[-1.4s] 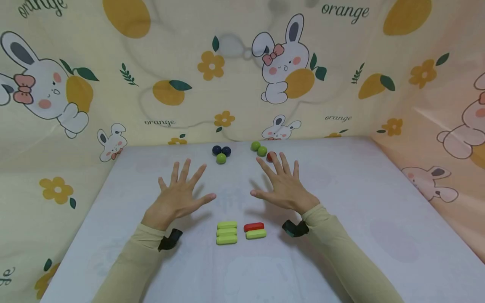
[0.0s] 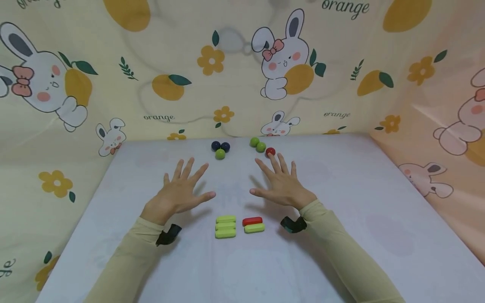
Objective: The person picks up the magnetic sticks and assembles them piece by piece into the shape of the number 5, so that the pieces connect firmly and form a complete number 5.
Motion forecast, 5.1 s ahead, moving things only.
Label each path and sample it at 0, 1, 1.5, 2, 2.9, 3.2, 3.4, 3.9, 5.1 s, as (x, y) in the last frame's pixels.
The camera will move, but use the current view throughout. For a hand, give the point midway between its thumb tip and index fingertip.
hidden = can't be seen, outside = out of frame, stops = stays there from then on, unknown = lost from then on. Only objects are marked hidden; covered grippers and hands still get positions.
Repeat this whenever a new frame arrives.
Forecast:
light green magnetic stick: (226, 219) (226, 219) (226, 219) (226, 219) (225, 217) (225, 210) (225, 206) (229, 200) (235, 190)
left hand: (215, 178) (223, 197) (229, 214) (229, 217) (228, 217) (228, 210) (228, 207) (232, 200) (238, 190)
right hand: (258, 174) (263, 182) (266, 182) (268, 180) (272, 174) (275, 167) (277, 163) (278, 156) (275, 159)

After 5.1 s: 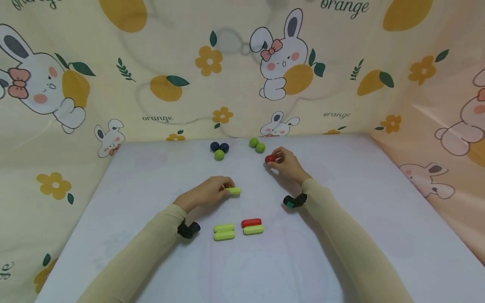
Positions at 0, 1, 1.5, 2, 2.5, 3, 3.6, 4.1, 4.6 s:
light green magnetic stick: (233, 191) (233, 184) (235, 182) (238, 182) stops
red magnetic ball: (270, 160) (256, 170) (255, 175) (254, 179) stops
left hand: (237, 191) (236, 185) (240, 183) (242, 182) (244, 182) (245, 182) (245, 182) (242, 182) (229, 180)
right hand: (275, 160) (260, 170) (258, 175) (258, 180) stops

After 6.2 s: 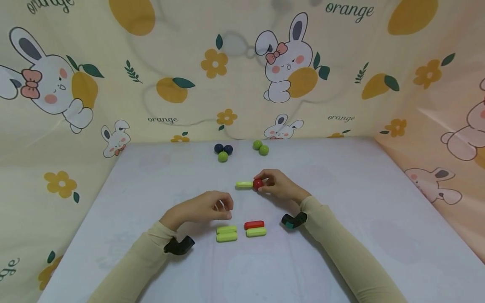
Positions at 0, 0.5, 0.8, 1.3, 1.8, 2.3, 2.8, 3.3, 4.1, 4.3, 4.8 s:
left hand: (236, 214) (232, 224) (232, 224) (232, 200) (228, 179) (226, 170) (227, 161) (229, 157) (227, 160) stops

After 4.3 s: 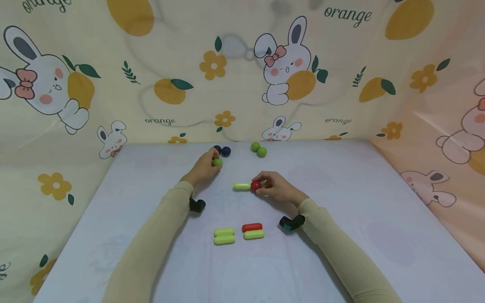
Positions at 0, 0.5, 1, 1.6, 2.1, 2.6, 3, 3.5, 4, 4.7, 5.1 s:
green magnetic ball: (217, 162) (219, 164) (220, 169) (221, 177) (225, 182) (229, 187) stops
left hand: (224, 162) (225, 164) (226, 169) (227, 178) (232, 182) (234, 187) (234, 188) (231, 186) (225, 186) (221, 195) (228, 210)

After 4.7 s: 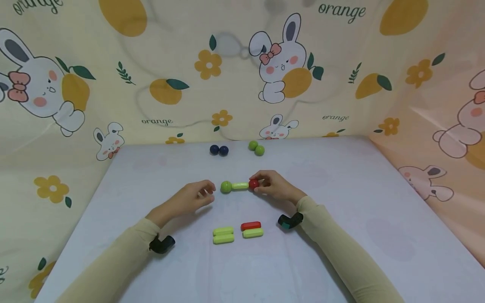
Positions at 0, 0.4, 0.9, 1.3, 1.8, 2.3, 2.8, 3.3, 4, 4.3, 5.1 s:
light green magnetic stick: (223, 231) (223, 231) (223, 231) (224, 230) (224, 222) (227, 212) (226, 202) (225, 199) stops
left hand: (219, 194) (226, 210) (228, 229) (230, 230) (231, 223) (233, 210) (232, 202) (232, 199) stops

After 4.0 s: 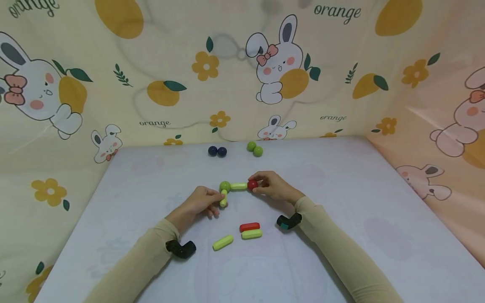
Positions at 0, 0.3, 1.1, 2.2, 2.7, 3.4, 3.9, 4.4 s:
right hand: (255, 186) (255, 186) (255, 185) (255, 184) (255, 182) (265, 161) (268, 148) (265, 148)

